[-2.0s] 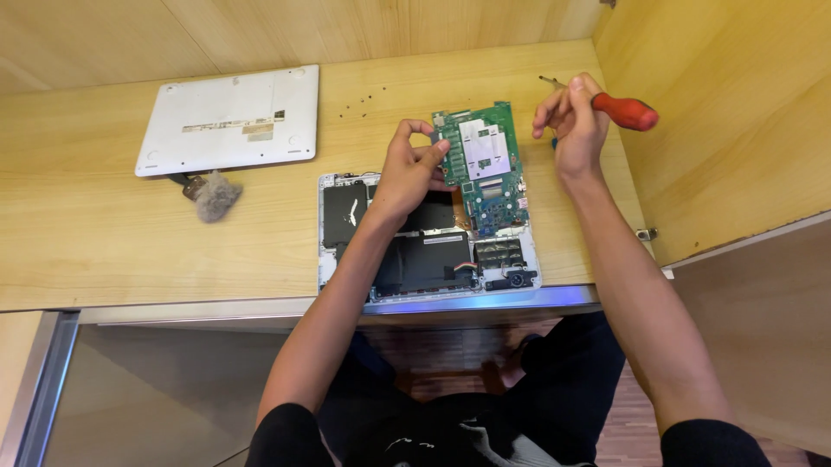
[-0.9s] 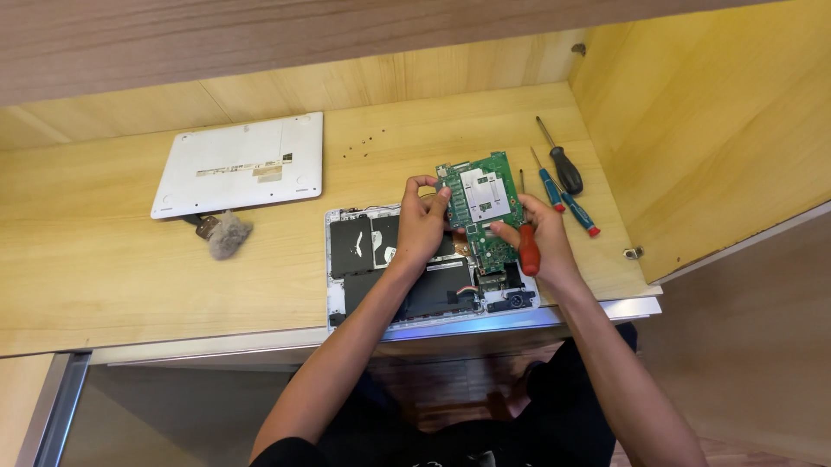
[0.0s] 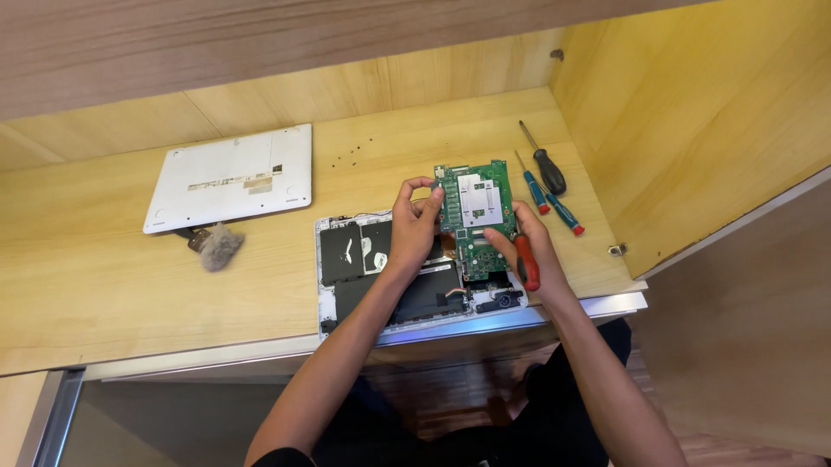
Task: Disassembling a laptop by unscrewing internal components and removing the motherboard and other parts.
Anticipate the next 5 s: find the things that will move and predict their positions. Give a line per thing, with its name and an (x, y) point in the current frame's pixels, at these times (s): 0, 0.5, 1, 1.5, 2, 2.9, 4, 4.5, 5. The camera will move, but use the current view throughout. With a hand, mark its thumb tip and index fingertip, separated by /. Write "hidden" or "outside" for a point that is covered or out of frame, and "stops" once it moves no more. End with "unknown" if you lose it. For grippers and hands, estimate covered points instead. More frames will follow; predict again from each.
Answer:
green motherboard: (478, 215) (480, 217) (431, 116) (435, 137) (440, 135) (423, 141) stops
red-handled screwdriver: (526, 259) (513, 269) (549, 255) (551, 260) (569, 263) (588, 262) (566, 270) (377, 253) (343, 266)
left hand: (435, 193)/(432, 188) (437, 195)/(441, 189) (404, 130)/(391, 128) (415, 152)/(392, 142) (423, 164)/(412, 153) (453, 200)/(461, 169) (368, 318)/(360, 278) (375, 315)/(388, 302) (369, 314)/(379, 304)
right hand: (480, 231)/(485, 211) (477, 247)/(491, 214) (523, 214)/(511, 196) (520, 214)/(509, 205) (518, 215)/(511, 209) (549, 216)/(516, 220) (467, 254)/(477, 287) (360, 268)/(350, 250) (342, 282)/(362, 286)

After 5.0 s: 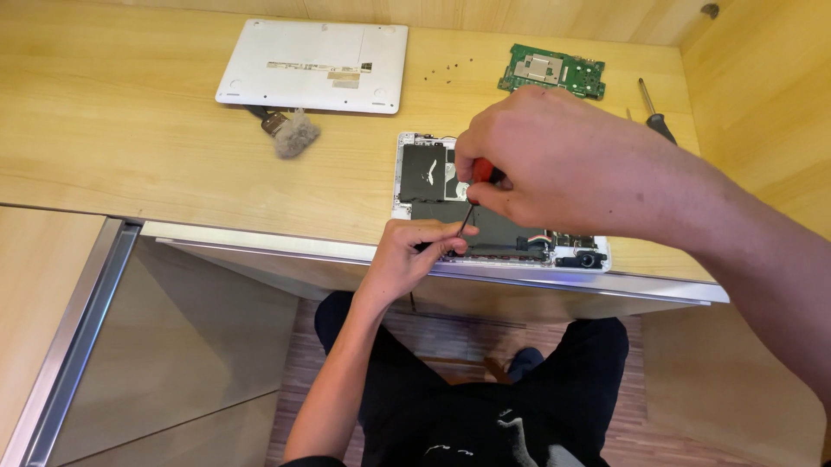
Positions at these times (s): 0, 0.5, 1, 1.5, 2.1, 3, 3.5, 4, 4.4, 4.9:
red-handled screwdriver: (482, 171) (478, 180) (471, 206) (460, 218) (447, 232) hidden hidden hidden hidden hidden
left hand: (457, 237)/(472, 229) (459, 241)/(470, 233) (462, 244)/(470, 235) (464, 242)/(465, 246) (449, 242)/(460, 252) (451, 245)/(460, 251) (456, 242)/(457, 252) (448, 240)/(437, 261) (463, 247)/(453, 250) (431, 242)/(412, 252)
right hand: (479, 187)/(493, 198) (470, 189)/(499, 204) (479, 202)/(541, 213) (480, 198)/(495, 218) (429, 202)/(483, 188) (448, 179)/(459, 197) (467, 202)/(481, 216) (474, 194)/(482, 214) (493, 213)/(498, 224) (481, 224)/(473, 216)

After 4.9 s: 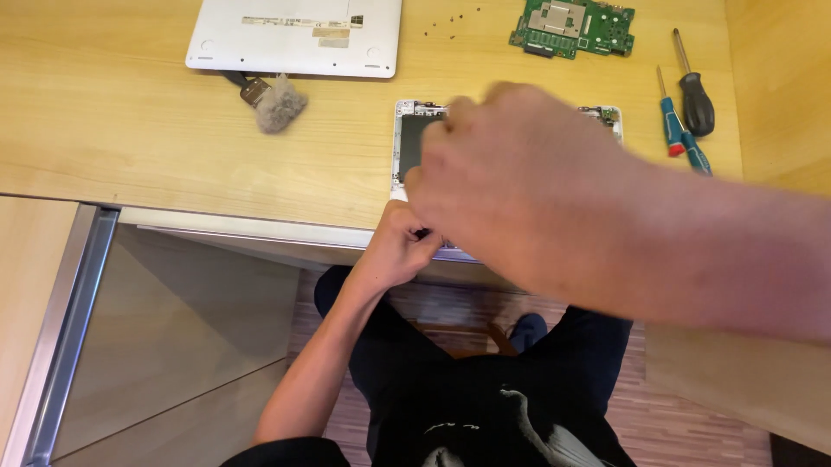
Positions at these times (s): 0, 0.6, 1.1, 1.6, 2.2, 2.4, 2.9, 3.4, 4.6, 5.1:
red-handled screwdriver: hidden hidden hidden hidden (451, 165) (478, 206) (455, 152) (437, 111) (611, 95) (611, 95)
teal precision screwdriver with red cap: (696, 156) (696, 156) (696, 156) (696, 156) (696, 156) (696, 156) (696, 156) (696, 156) (549, 215) (516, 199)
left hand: (435, 228)/(415, 242) (459, 225)/(459, 240) (475, 234)/(461, 238) (433, 236)/(410, 245) (459, 228)/(463, 229) (460, 230)/(472, 219) (461, 226)/(451, 242) (466, 211)/(478, 199) (494, 152)/(513, 135) (471, 232)/(478, 221)
right hand: (496, 220)/(487, 209) (480, 218)/(481, 232) (464, 192)/(513, 198) (465, 215)/(492, 228) (445, 197)/(499, 182) (482, 215)/(579, 214) (480, 161)/(512, 230) (703, 87)/(720, 49) (533, 225)/(522, 209) (499, 218)/(493, 216)

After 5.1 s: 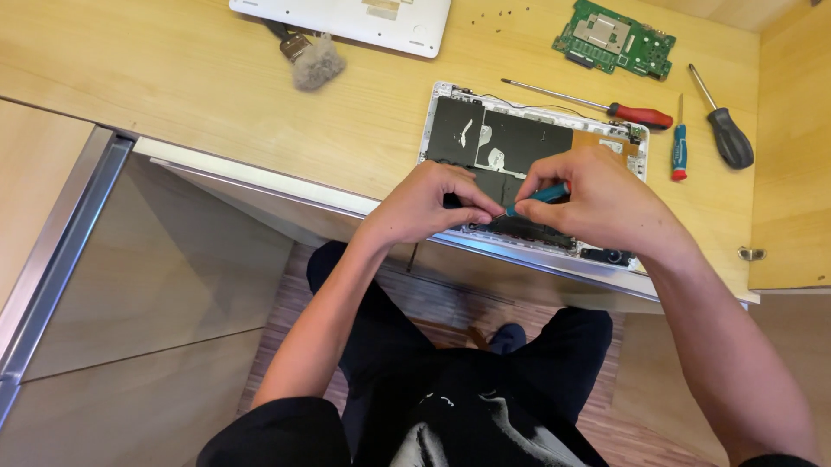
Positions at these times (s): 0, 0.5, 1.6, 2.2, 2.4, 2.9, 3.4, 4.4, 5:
teal precision screwdriver with red cap: (543, 197) (525, 195) (492, 186) (507, 186) (506, 188) (512, 183) (524, 169) (555, 122) (568, 107)
left hand: (491, 223)/(501, 212) (491, 221)/(498, 211) (490, 233)/(480, 217) (488, 221)/(481, 215) (492, 224)/(483, 215) (483, 219)/(486, 212) (485, 210)/(486, 185) (466, 221)/(462, 218) (464, 221)/(465, 205)
right hand: (524, 212)/(517, 210) (506, 213)/(509, 213) (475, 216)/(477, 194) (494, 220)/(482, 197) (494, 210)/(497, 195) (498, 205)/(480, 185) (497, 201)/(494, 185) (516, 150)/(521, 136) (529, 127)/(533, 118)

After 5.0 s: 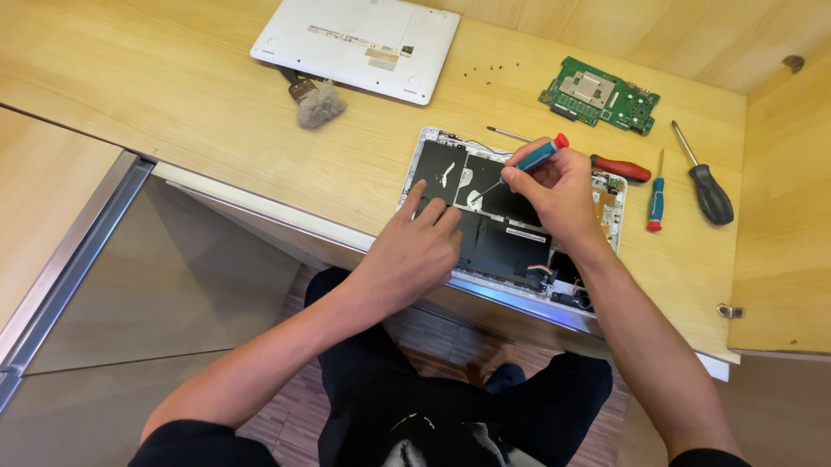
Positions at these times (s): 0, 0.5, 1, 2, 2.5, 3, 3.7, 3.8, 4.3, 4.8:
teal precision screwdriver with red cap: (538, 156) (537, 156) (494, 212) (500, 207) (494, 210) (496, 209) (497, 209) (497, 209) (493, 212) (492, 214)
left hand: (440, 257)/(440, 241) (436, 257)/(437, 250) (416, 254)/(416, 248) (430, 262)/(435, 248) (431, 268)/(435, 249) (434, 271)/(436, 250) stops
right hand: (501, 172)/(505, 164) (498, 172)/(504, 164) (471, 237)/(469, 225) (474, 232)/(472, 220) (470, 236)/(469, 223) stops

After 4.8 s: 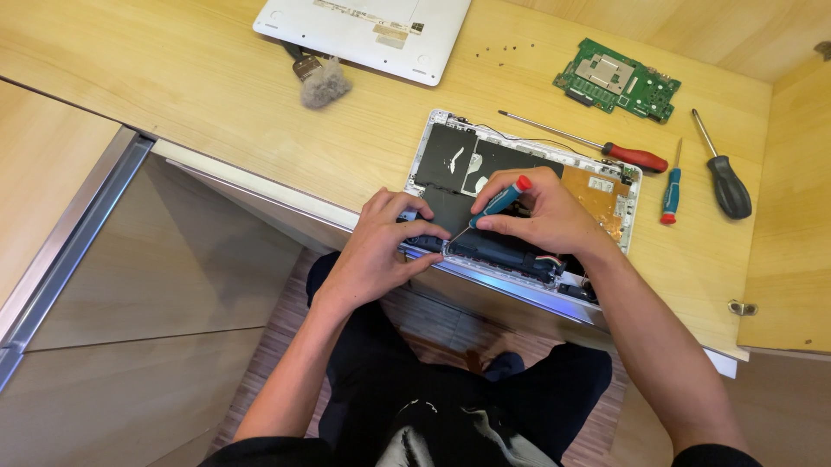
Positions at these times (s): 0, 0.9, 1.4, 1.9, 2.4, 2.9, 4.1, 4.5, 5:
teal precision screwdriver with red cap: (501, 201) (505, 221) (502, 246) (497, 256) (496, 246) (502, 229) (527, 195) (502, 206) (504, 205)
left hand: (440, 262)/(443, 240) (442, 259)/(441, 234) (441, 260)/(442, 231) (443, 262)/(442, 232) (444, 260)/(443, 238) (443, 253)/(444, 246) (444, 242)/(441, 238) (431, 260)/(433, 247) (434, 259)/(435, 247)
right hand: (476, 224)/(474, 212) (471, 237)/(470, 235) (468, 249)/(469, 251) (465, 257)/(465, 261) (465, 251)/(466, 254) (470, 239)/(472, 242) (497, 220)/(496, 209) (479, 233)/(475, 218) (477, 231)/(471, 216)

